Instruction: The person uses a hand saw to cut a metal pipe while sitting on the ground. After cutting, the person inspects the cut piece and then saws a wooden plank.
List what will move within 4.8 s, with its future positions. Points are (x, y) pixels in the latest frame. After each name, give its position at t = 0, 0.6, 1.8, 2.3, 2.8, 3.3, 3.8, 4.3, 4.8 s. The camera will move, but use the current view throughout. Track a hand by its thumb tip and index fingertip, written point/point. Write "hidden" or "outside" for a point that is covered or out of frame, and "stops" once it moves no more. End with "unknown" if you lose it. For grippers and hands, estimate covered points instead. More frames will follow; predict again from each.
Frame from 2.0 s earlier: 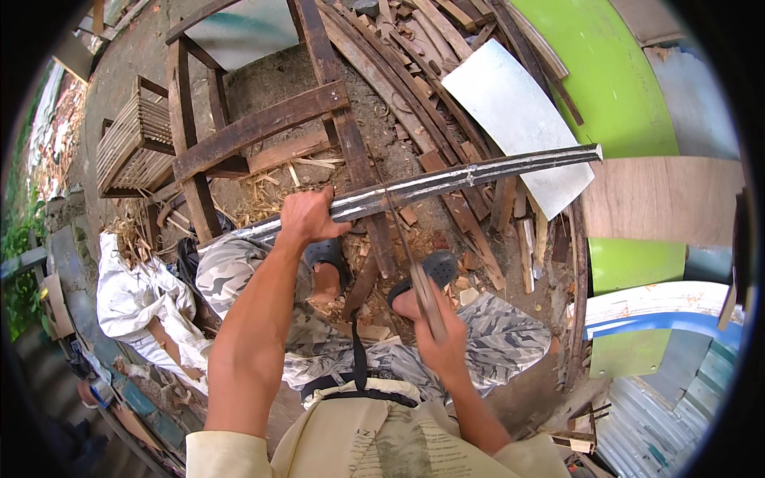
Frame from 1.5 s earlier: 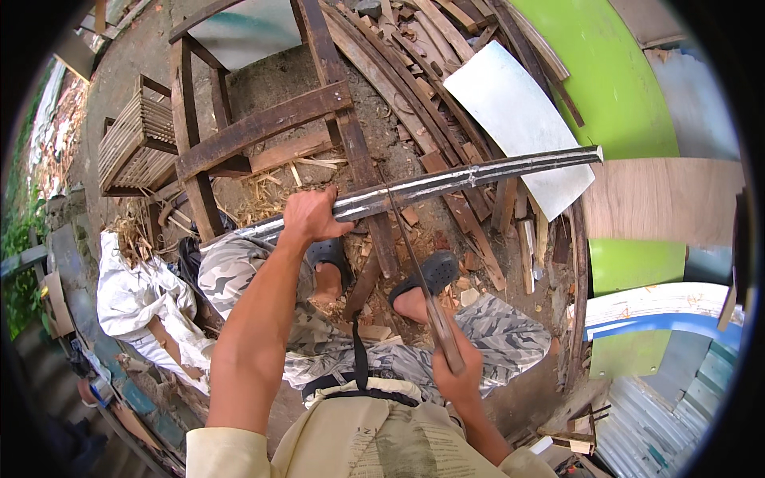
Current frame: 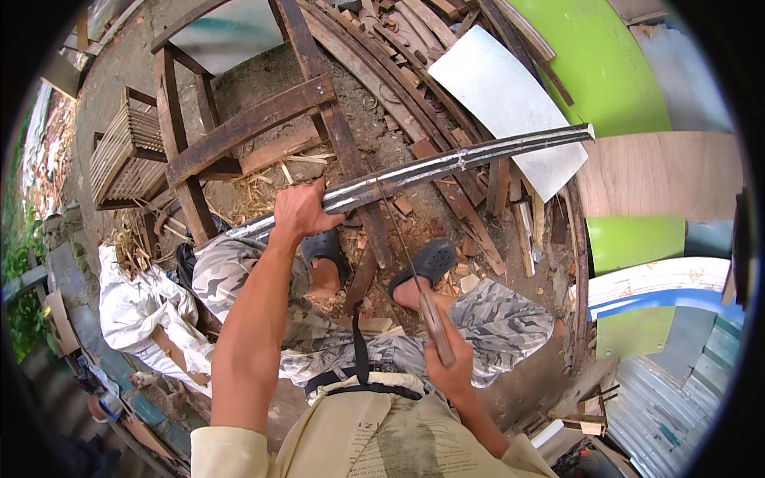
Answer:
hand saw with wooden handle: (415, 275) (420, 285) (405, 235) (395, 214) (380, 190) (376, 183) (386, 192) (390, 184) (391, 201)
right hand: (431, 345)/(440, 306) (439, 359)/(444, 326) (424, 303)/(433, 268) (407, 270)/(417, 234) (393, 247)/(401, 209) (389, 239)/(401, 201) (400, 248)/(410, 217) (412, 242)/(417, 212) (409, 268)/(420, 233)

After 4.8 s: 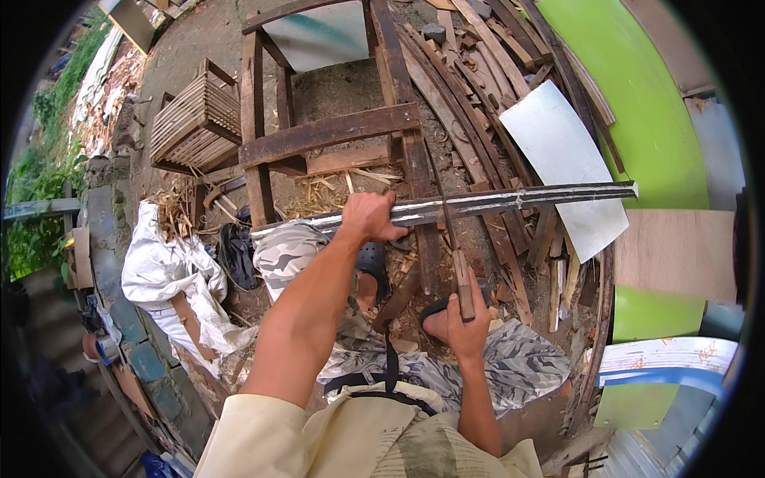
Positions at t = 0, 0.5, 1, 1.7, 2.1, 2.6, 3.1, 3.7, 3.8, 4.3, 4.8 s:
hand saw with wooden handle: (452, 234) (450, 205) (458, 278) (450, 197) (460, 300) (458, 310) (454, 297) (454, 309) (455, 288) (455, 315) (458, 277)
left hand: (403, 234)/(385, 209) (406, 233)/(388, 208) (400, 237)/(382, 211) (405, 232)/(388, 207) (399, 232)/(382, 206) (398, 236)/(381, 210) (394, 232)/(377, 208) (395, 235)/(379, 210) (397, 236)/(381, 212) (395, 235)/(378, 210) (393, 222)/(377, 199)
right hand: (456, 297)/(471, 268) (454, 258)/(468, 227) (463, 339)/(475, 309) (452, 242)/(464, 214) (462, 361)/(475, 336) (461, 377)/(475, 352) (457, 364)/(471, 336) (456, 378)/(469, 353) (462, 360)/(474, 333) (457, 372)/(471, 346) (458, 333)/(476, 304)

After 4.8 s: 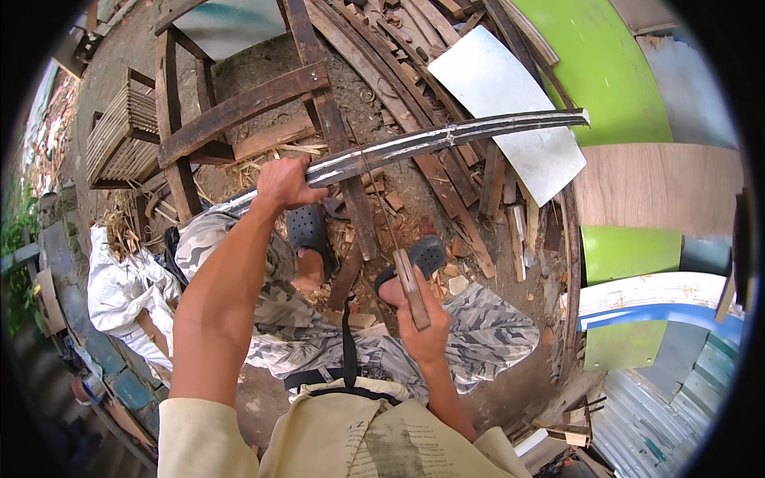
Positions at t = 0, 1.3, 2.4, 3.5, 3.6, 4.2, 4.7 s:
hand saw with wooden handle: (393, 239) (372, 171) (402, 276) (377, 183) (382, 208) (384, 220) (375, 184)
wooden plank with white-streaked dark side: (331, 171) (339, 185) stops
left hand: (319, 192)/(301, 172) (330, 210)/(311, 183) stops
right hand: (406, 301)/(419, 267) (384, 219)/(395, 183) (414, 346)/(429, 312) (388, 236)/(400, 202) (395, 275)/(408, 238) (396, 290)/(410, 254) (385, 238)/(397, 203)

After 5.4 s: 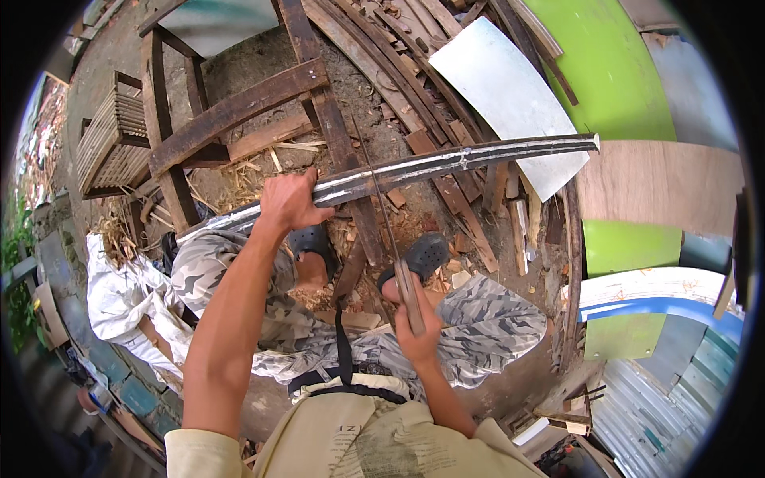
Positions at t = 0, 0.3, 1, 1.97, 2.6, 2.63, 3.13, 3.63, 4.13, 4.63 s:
hand saw with wooden handle: (392, 241) (387, 191) (380, 174) (406, 273) (390, 213) (387, 192) (398, 244) (404, 275) (407, 287) (405, 277)
right hand: (404, 307)/(416, 276) (402, 249)/(409, 216) (390, 226)/(401, 193) (419, 343)/(428, 315) (406, 290)/(420, 261) (400, 272)/(414, 241) (412, 306)/(420, 276) (415, 336)/(425, 308) (417, 350)/(426, 320) (413, 337)/(425, 308)

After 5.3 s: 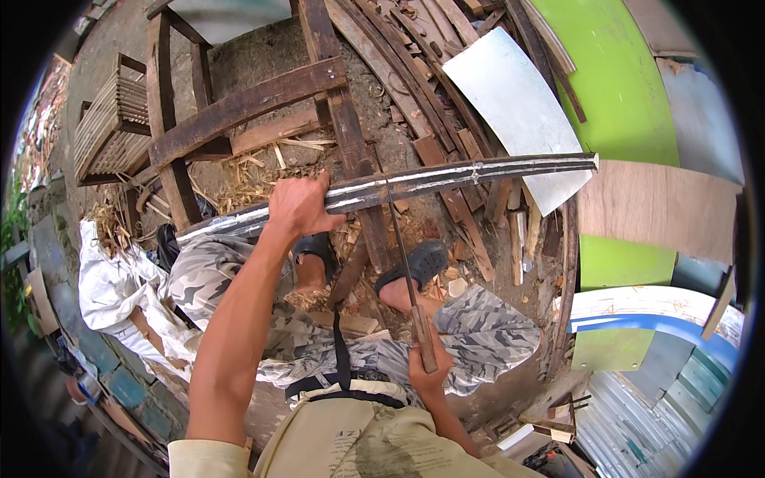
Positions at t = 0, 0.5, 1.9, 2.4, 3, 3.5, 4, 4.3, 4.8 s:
hand saw with wooden handle: (409, 281) (407, 293) (388, 184) (405, 269) (405, 272) (421, 281) (433, 255) (425, 254) (419, 163)
wooden plank with white-streaked dark side: (350, 195) (346, 191) (344, 188) (347, 192) (348, 188) (291, 195) (293, 183) (280, 195) (274, 211)
left hand: (336, 217)/(316, 188) (332, 212)/(311, 189) (332, 212)/(312, 188) (333, 213)/(313, 190) (335, 211)/(313, 187) (335, 205)/(315, 180) (338, 195)/(318, 166) (344, 180)/(324, 152) (372, 228)/(354, 214)
right hand: (415, 339)/(424, 311) (417, 358)/(428, 332) (394, 256)/(404, 222) (413, 327)/(425, 298) (408, 326)/(421, 296) (423, 332)/(434, 309) (432, 296)/(444, 271) (427, 291)/(442, 263) (430, 183)/(450, 151)

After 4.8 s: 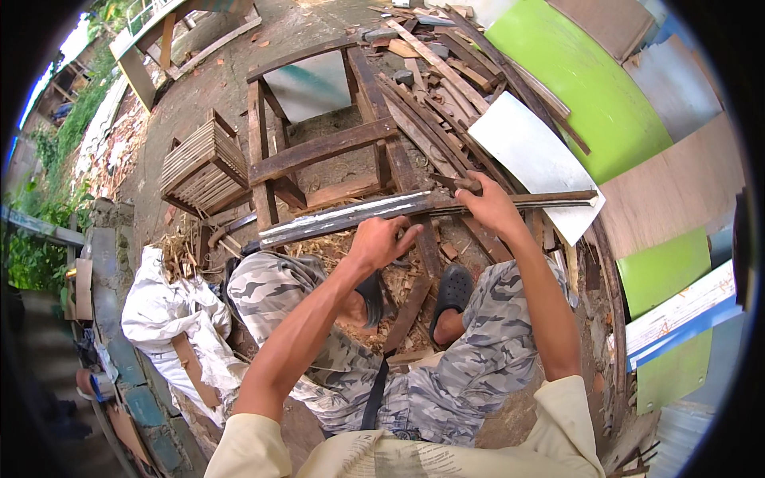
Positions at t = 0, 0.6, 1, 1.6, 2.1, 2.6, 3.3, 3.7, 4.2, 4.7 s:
hand saw with wooden handle: (452, 183) (456, 182) (455, 170) (444, 180) (446, 185) (456, 225) (471, 229) (446, 238) (445, 225) (428, 206)
wooden plank with white-streaked dark side: (344, 219) (348, 228) (351, 241) (350, 254) (350, 256) (359, 271) (360, 273) (362, 267) (353, 270) (347, 257)
left hand: (422, 232)/(407, 227) (379, 236)/(355, 214) (380, 249)/(362, 225) (381, 263)/(364, 239) (378, 266)/(348, 242) (376, 279)/(361, 256) (379, 281)/(371, 261) (385, 273)/(372, 251) (282, 276)/(265, 286) (260, 279)/(248, 285)
right hand: (461, 193)/(474, 174) (467, 184)/(474, 171) (461, 179)/(464, 165) (448, 196)/(451, 180) (460, 199)/(460, 182) (473, 253)/(454, 235) (489, 256)/(480, 238) (448, 245)/(452, 240) (450, 231)/(450, 248) (453, 230)/(437, 209)

